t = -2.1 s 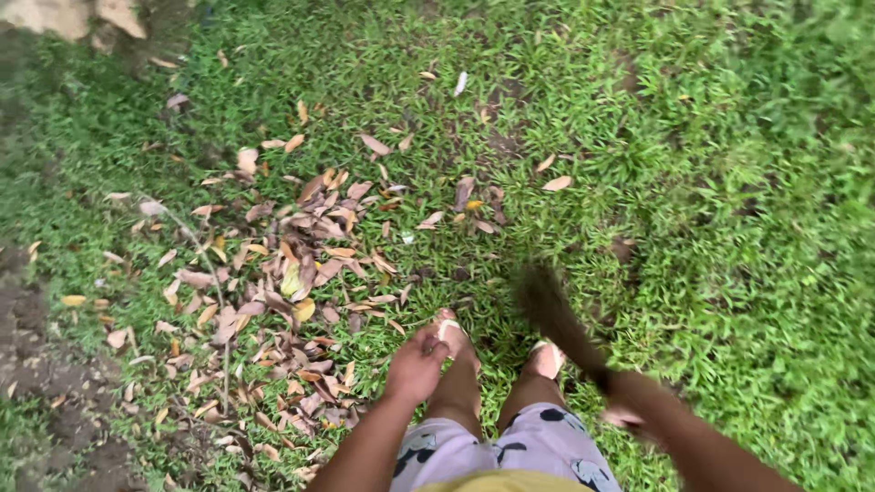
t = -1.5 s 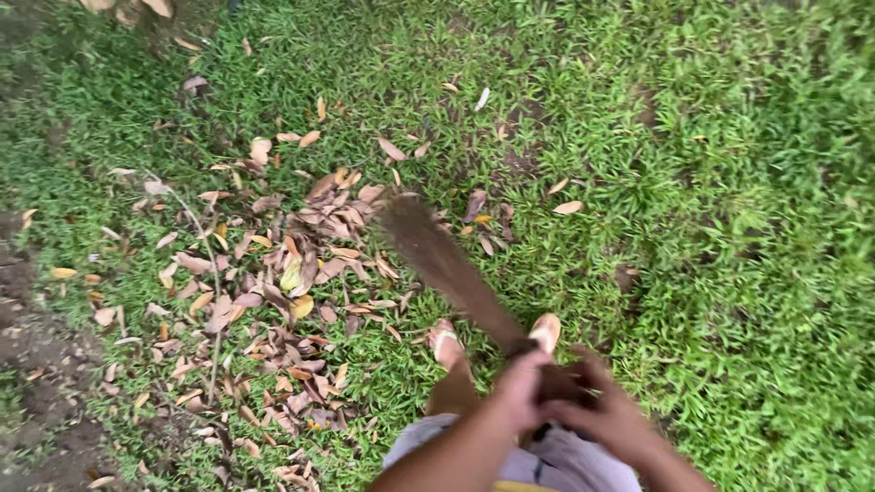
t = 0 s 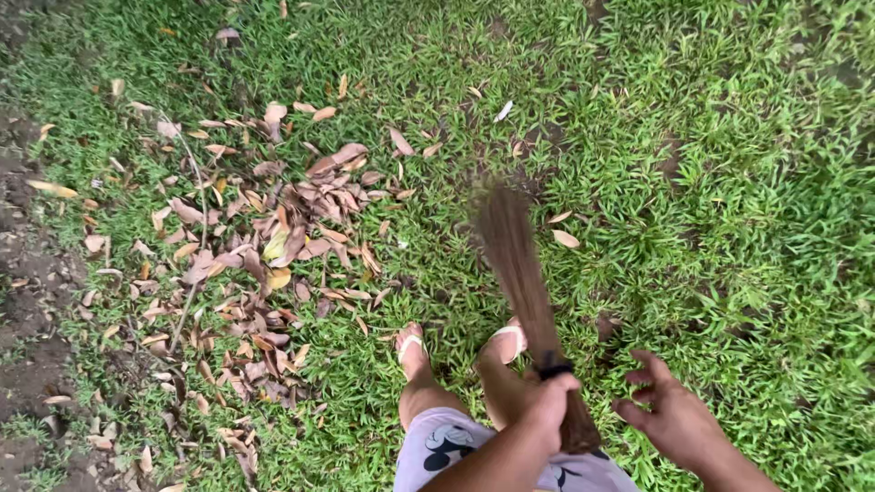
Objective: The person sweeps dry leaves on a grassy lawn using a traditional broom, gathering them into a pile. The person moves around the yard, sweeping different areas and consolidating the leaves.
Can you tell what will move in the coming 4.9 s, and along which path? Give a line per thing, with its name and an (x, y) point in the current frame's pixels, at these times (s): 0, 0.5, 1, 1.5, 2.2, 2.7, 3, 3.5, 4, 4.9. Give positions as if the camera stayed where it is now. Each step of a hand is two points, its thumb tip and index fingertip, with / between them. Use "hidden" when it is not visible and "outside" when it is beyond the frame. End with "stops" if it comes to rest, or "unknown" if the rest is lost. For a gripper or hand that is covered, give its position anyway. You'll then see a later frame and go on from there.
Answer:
brown stick broom: (526, 294) (392, 232) (358, 257) (510, 292) (643, 310) (502, 226) (600, 264) (402, 199) (312, 157) (79, 245)
pile of dry leaves: (257, 262) (251, 265) (251, 266) (266, 257) (266, 257) (279, 240) (272, 222) (246, 195) (213, 181) (167, 202)
left hand: (554, 366)/(534, 357) (499, 324)/(461, 314) (399, 291)/(398, 294) (527, 348)/(520, 335) (647, 363)/(650, 374) (587, 304)/(563, 296) (602, 307)/(606, 316) (478, 265)/(480, 272) (358, 183)/(357, 191) (260, 250)/(251, 257)
right hand: (612, 403)/(636, 352) (641, 404)/(668, 356) (626, 388)/(649, 339) (622, 394)/(646, 340) (692, 410)/(722, 362) (696, 411)/(725, 367) (671, 372)/(701, 328) (597, 327)/(620, 277) (564, 268)/(585, 225) (520, 234)/(532, 186)

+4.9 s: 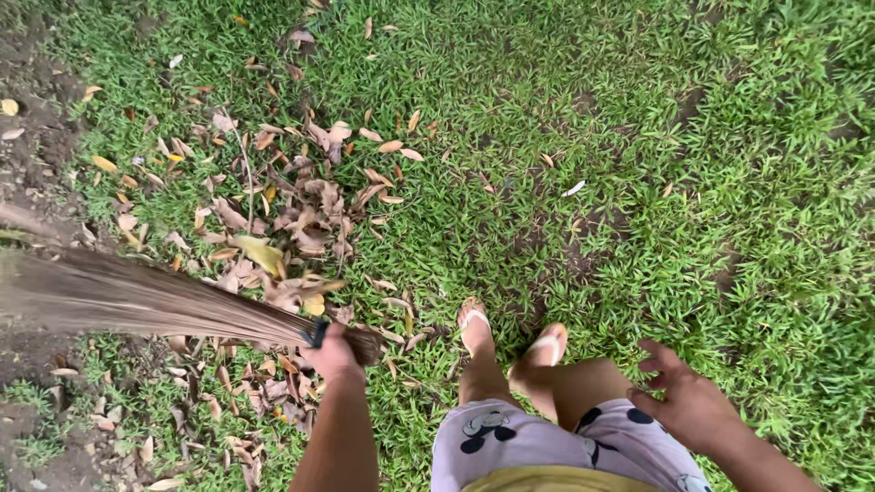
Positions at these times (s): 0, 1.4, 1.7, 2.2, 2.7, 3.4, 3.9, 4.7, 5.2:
brown stick broom: (178, 303) (727, 221) (645, 211) (577, 182) (677, 199) (647, 205) (610, 200) (339, 185) (549, 191)
pile of dry leaves: (267, 267) (341, 208) (341, 208) (341, 208) (341, 208) (341, 208) (341, 208) (328, 227) (294, 201)
left hand: (346, 323)/(333, 325) (749, 265)/(716, 273) (765, 286)/(690, 282) (677, 223)/(631, 226) (737, 236)/(692, 239) (750, 260)/(687, 256) (712, 243)/(639, 247) (476, 208)/(425, 228) (543, 219)/(546, 216)
right hand: (629, 394)/(644, 341) (820, 313)/(839, 259) (823, 319)/(843, 268) (807, 299)/(818, 248) (821, 301)/(835, 254) (822, 316)/(839, 275) (821, 308)/(834, 266) (788, 289)/(791, 245) (710, 242)/(718, 197)

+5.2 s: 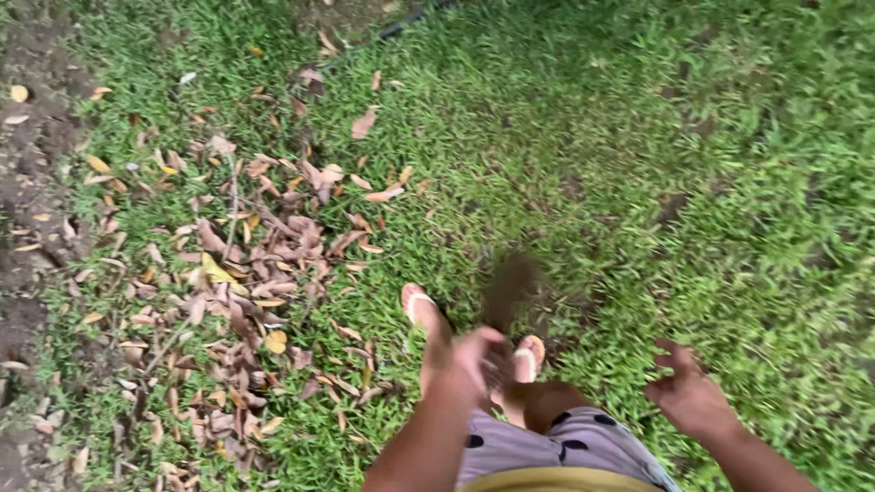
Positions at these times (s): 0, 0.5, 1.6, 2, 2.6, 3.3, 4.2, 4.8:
brown stick broom: (503, 303) (335, 239) (335, 274) (161, 229) (406, 221) (382, 195) (410, 191) (326, 195)
pile of dry leaves: (246, 280) (180, 250) (147, 275) (102, 303) (204, 304) (204, 304) (204, 304) (76, 265)
left hand: (493, 331)/(497, 327) (402, 296)/(411, 301) (335, 310)/(353, 321) (282, 276)/(260, 274) (265, 296)/(238, 295) (285, 257)/(279, 255) (222, 255)/(227, 253) (204, 252)/(211, 249)
right hand: (648, 389)/(664, 342) (587, 356)/(604, 310) (473, 281)/(479, 236) (349, 279)/(361, 257) (401, 267)/(411, 271) (419, 219)/(425, 222) (465, 224)/(482, 228) (423, 240)/(429, 214)

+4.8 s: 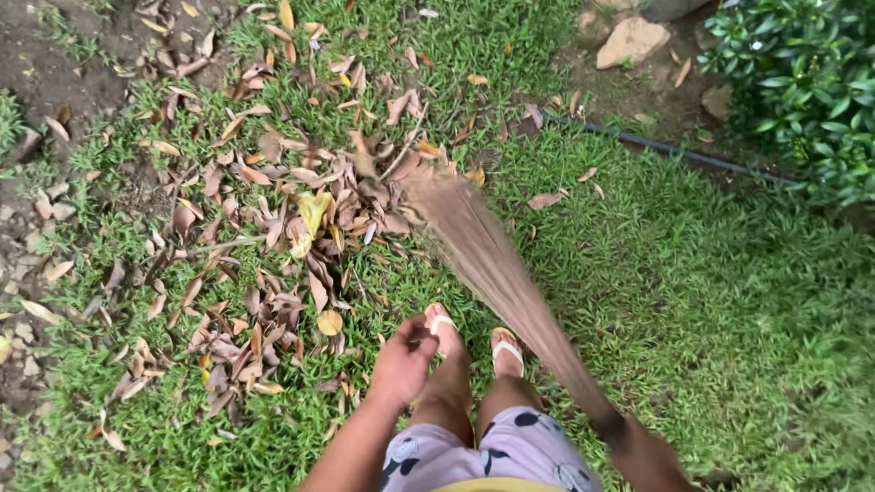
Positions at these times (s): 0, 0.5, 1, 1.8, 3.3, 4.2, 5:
brown stick broom: (517, 298) (543, 323) (602, 355) (474, 198) (434, 267) (413, 249) (484, 235)
pile of dry leaves: (294, 232) (285, 241) (285, 241) (276, 239) (297, 230) (297, 238) (333, 215)
left hand: (435, 339)/(426, 318) (440, 332)/(431, 310) (408, 346)/(398, 327) (418, 345)/(409, 327) (455, 348)/(450, 322) (437, 338)/(428, 321) (548, 312)/(532, 297)
right hand: (597, 447)/(610, 418) (597, 426)/(611, 431) (630, 440)/(639, 441) (537, 335)/(546, 319) (532, 402)/(535, 379) (549, 354)/(546, 318) (608, 332)/(599, 305)

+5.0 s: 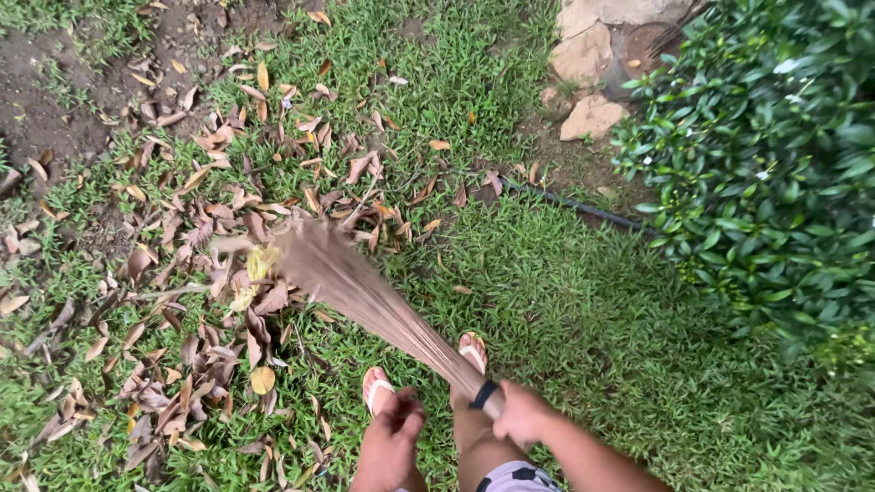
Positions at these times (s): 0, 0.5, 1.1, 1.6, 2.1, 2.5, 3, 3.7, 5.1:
brown stick broom: (387, 314) (414, 286) (450, 280) (485, 222) (396, 180) (602, 203) (515, 178) (563, 178) (530, 147)
pile of dry leaves: (226, 287) (228, 287) (212, 246) (212, 246) (229, 212) (250, 260) stops
left hand: (419, 414)/(414, 391) (401, 410)/(396, 386) (377, 335)/(375, 315) (340, 276)/(344, 261) (380, 246)/(381, 232) (440, 195)/(441, 185) (457, 177)/(456, 171) (449, 146)/(452, 146) (383, 96)/(387, 97)
right hand: (500, 433)/(500, 399) (455, 379)/(452, 369) (426, 324)/(428, 330) (511, 339)/(519, 327) (448, 265)/(450, 259) (573, 295)/(584, 288) (570, 264)/(576, 271) (564, 223)/(571, 226) (580, 221)/(592, 215)

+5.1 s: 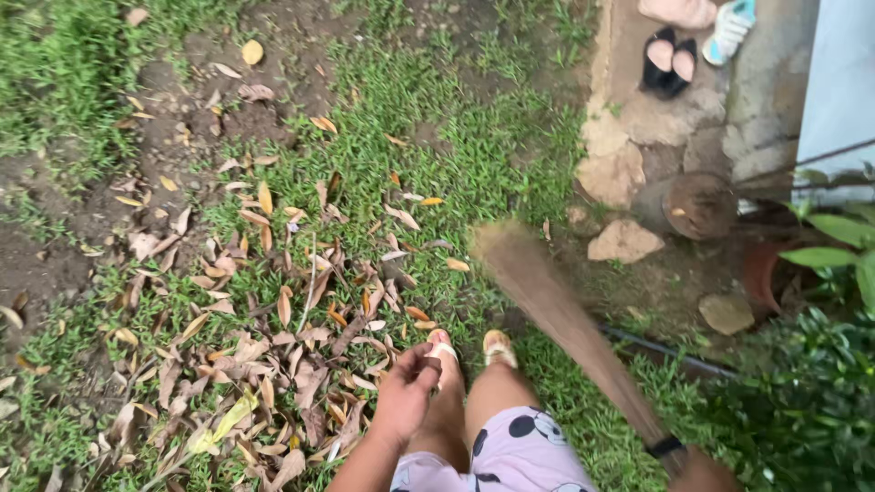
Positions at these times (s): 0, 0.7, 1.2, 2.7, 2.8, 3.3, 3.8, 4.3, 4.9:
brown stick broom: (577, 335) (573, 301) (488, 191) (341, 214) (338, 285) outside outside outside outside
left hand: (435, 368)/(434, 349) (479, 356)/(471, 331) (487, 363)/(474, 343) (387, 489)/(379, 460) outside/(352, 468) outside outside outside outside
right hand: (646, 456)/(655, 438) (661, 403)/(668, 404) (599, 298)/(605, 273) (477, 350)/(469, 333) (508, 386)/(488, 360) outside/(370, 472) outside (212, 431)/(205, 375) (406, 403)/(399, 396)

